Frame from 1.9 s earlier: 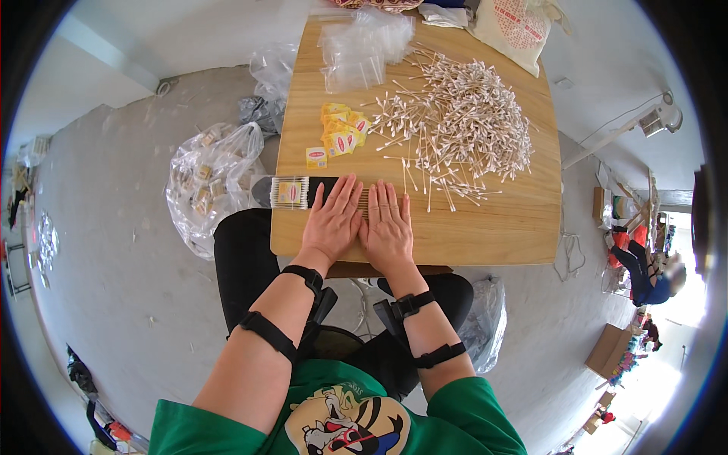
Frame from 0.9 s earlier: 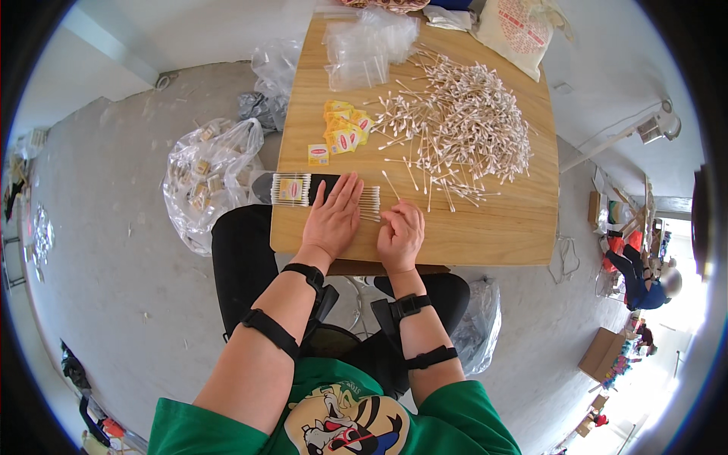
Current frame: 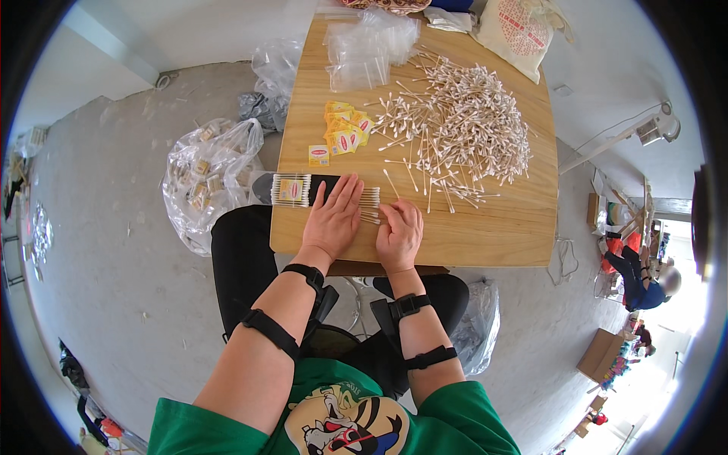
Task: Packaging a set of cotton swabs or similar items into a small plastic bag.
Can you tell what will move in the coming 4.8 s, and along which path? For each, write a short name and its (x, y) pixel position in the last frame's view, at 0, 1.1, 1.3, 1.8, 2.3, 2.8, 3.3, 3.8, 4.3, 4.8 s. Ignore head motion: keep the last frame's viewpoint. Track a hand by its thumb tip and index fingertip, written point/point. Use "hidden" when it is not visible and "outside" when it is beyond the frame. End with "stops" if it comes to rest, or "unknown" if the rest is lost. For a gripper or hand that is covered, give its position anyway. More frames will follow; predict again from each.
row of cotton swabs: hidden (367, 205) (368, 205) (368, 206) (364, 199) (360, 197) (333, 192) (330, 191) (339, 191) (332, 192)
right hand: (388, 221)/(383, 209) (392, 211)/(391, 195) (397, 194)/(393, 186) (382, 201)/(381, 184) (364, 213)/(372, 184) (365, 212)/(375, 183) (344, 207)/(351, 176) (338, 204)/(341, 172) (345, 206)/(350, 173) (338, 208)/(341, 172)

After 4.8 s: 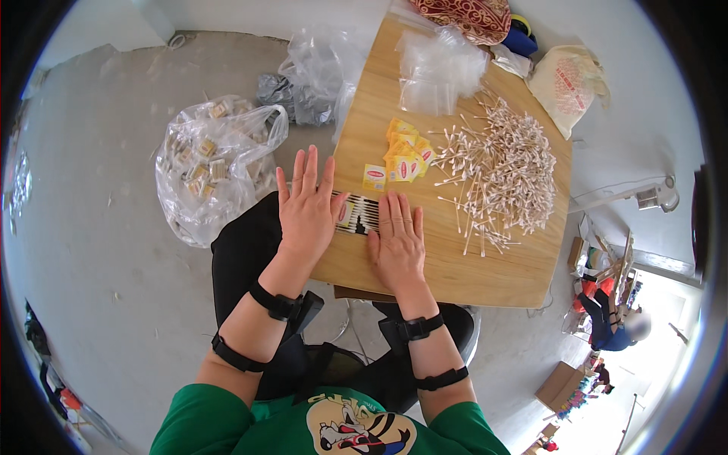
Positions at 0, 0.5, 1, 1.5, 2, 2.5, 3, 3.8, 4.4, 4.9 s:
row of cotton swabs: (371, 215) (380, 219) (382, 222) (381, 220) (377, 218) (369, 217) (368, 216) (369, 215) (388, 220) (391, 223)
clear swab packet with yellow label: (344, 210) (333, 209) (322, 207) (322, 206) (342, 213) hidden hidden hidden (346, 213) (337, 210)
left hand: (337, 191)/(330, 159) (368, 222)/(373, 190) (375, 245)/(383, 206) (369, 234)/(383, 201) (335, 191)/(326, 157) unknown
right hand: (373, 232)/(385, 196) (382, 238)/(398, 203) (381, 245)/(396, 208) (380, 241)/(396, 206) (381, 240)/(395, 205) (377, 237)/(385, 202) (376, 234)/(382, 199) (378, 233)/(383, 199) (390, 239)/(408, 205) (355, 216)/(374, 183)

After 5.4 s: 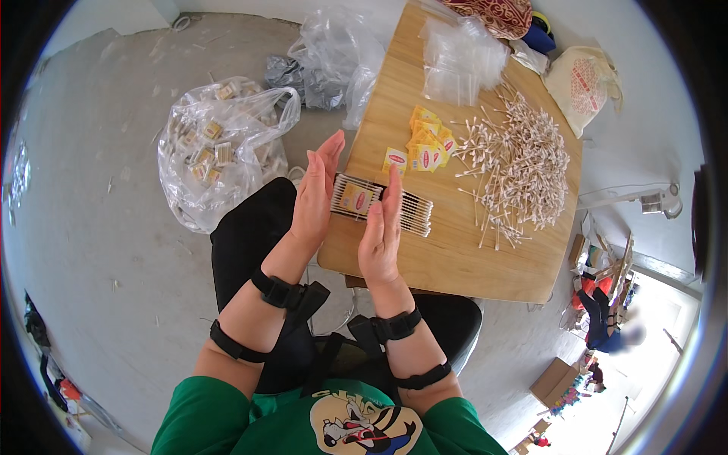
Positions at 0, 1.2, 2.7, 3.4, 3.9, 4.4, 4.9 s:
left hand: (307, 151)/(340, 134) (305, 151)/(340, 132) (319, 154)/(358, 139) (404, 193)/(415, 165) (399, 191)/(411, 166) (390, 185)/(404, 161) (393, 188)/(407, 164)
right hand: (381, 202)/(397, 168) (411, 210)/(410, 174) (401, 214)/(410, 183) (447, 214)/(448, 189) (445, 217)/(450, 189) (424, 204)/(420, 177) (435, 207)/(440, 181)

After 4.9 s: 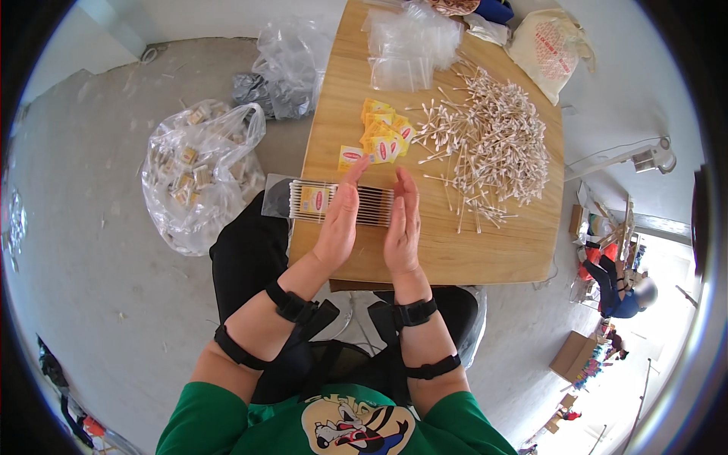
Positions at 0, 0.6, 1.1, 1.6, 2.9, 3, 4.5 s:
row of cotton swabs: (373, 206) (373, 205) (365, 203) (354, 203) (342, 204) (342, 204) (320, 203)
left hand: (348, 186)/(365, 159) (349, 187)/(364, 160) (307, 182)/(299, 149) (308, 185)/(300, 152) (292, 176)/(295, 146) (286, 175)/(293, 146) (254, 176)/(289, 150)
right hand: (401, 199)/(404, 171) (382, 217)/(402, 179) (373, 219)/(382, 183) (366, 219)/(372, 182) (377, 201)/(382, 167) (375, 199)/(381, 167) (344, 207)/(368, 165)

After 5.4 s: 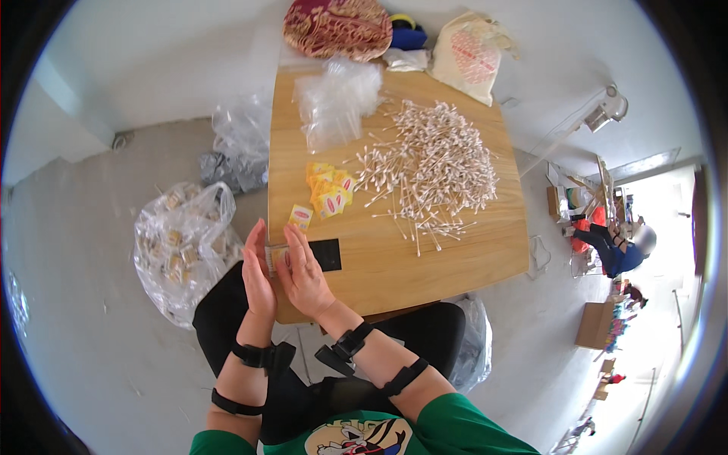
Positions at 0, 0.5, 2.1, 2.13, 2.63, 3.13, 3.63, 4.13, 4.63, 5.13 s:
left hand: (242, 249)/(258, 224) (360, 263)/(358, 237) (342, 254)/(343, 234) (340, 254)/(336, 233) (356, 266)/(354, 239) (356, 262)/(342, 230) (354, 263)/(341, 233) (354, 265)/(341, 233) (356, 265)/(345, 235) (358, 264)/(344, 241)
right hand: (284, 262)/(291, 228) (402, 248)/(416, 240) (389, 254)/(385, 248) (389, 254)/(385, 248) (399, 227)/(401, 225) (403, 300)/(405, 300) (423, 270)/(429, 269) (401, 250)/(403, 248) (378, 243)/(379, 242) (377, 244)/(379, 243)

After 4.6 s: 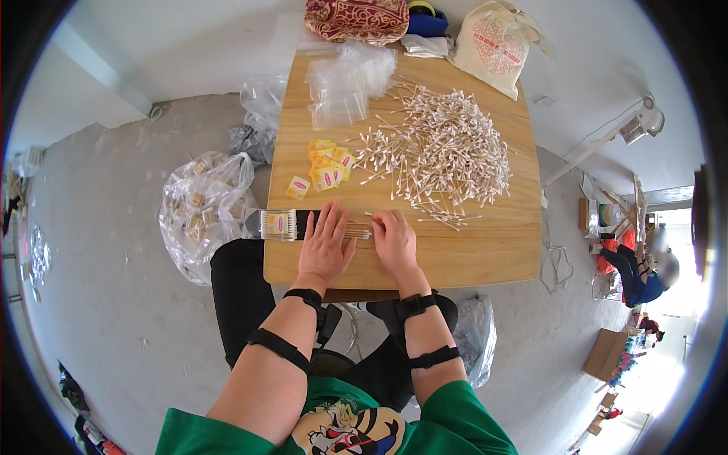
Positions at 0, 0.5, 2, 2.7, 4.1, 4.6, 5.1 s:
right hand: (375, 222)/(377, 221) (375, 223)/(376, 223) (395, 221)/(398, 221) (368, 201)/(369, 200) (367, 213)/(373, 215) (367, 220)/(376, 216) (369, 228)/(378, 223)

